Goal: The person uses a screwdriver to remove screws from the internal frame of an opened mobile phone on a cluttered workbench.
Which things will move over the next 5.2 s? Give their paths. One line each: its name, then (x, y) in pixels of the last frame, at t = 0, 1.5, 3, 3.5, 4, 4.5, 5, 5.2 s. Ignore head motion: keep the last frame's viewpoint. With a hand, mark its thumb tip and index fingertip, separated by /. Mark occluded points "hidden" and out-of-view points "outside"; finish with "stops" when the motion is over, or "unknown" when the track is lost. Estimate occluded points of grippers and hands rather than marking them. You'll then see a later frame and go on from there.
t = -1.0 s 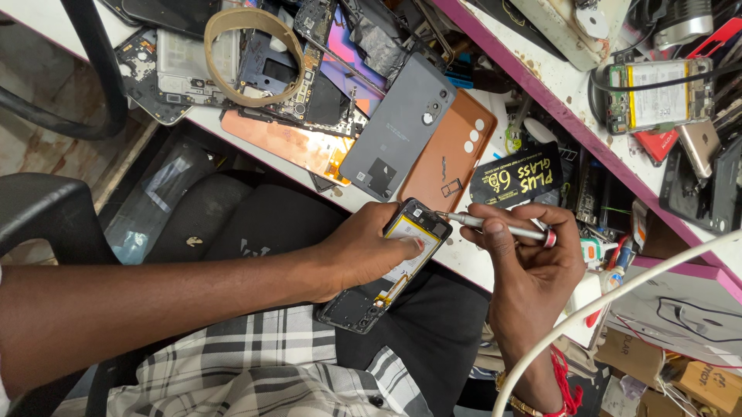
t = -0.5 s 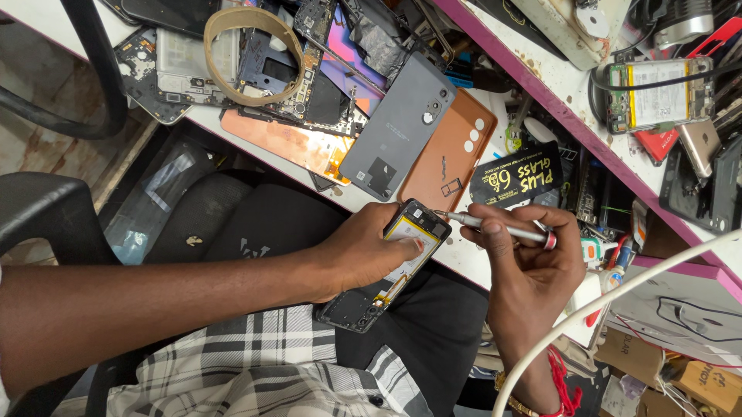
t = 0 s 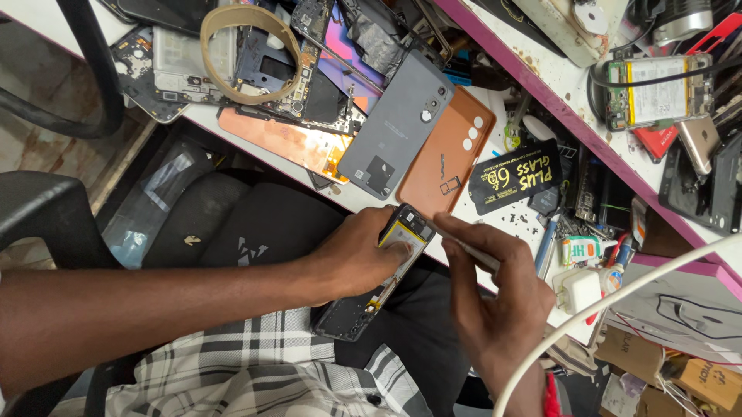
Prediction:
opened black phone with exposed battery: (378, 276) (370, 291) (379, 259) stops
silver precision screwdriver with red cap: (475, 254) (518, 229) (510, 212) (495, 218) (487, 218) stops
left hand: (409, 246)/(410, 239) (404, 265)/(406, 258) (414, 232)/(416, 230) (413, 220)/(418, 220) stops
right hand: (450, 245)/(475, 232) (498, 218)/(517, 217) (519, 205)/(531, 198) (504, 213)/(510, 205) (493, 216)/(501, 205) stops

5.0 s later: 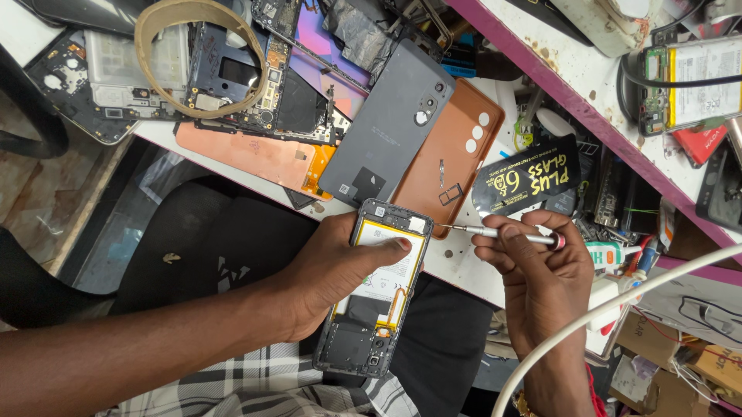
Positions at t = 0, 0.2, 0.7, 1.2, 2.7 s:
opened black phone with exposed battery: (374, 288) (375, 288) (375, 288) (366, 283) (357, 281)
silver precision screwdriver with red cap: (504, 234) (503, 234) (503, 234) (511, 244) (467, 286)
right hand: (510, 232)/(523, 218) (509, 231)/(520, 216) (509, 233)/(521, 216) (506, 236)/(531, 225) (453, 260)/(493, 271)

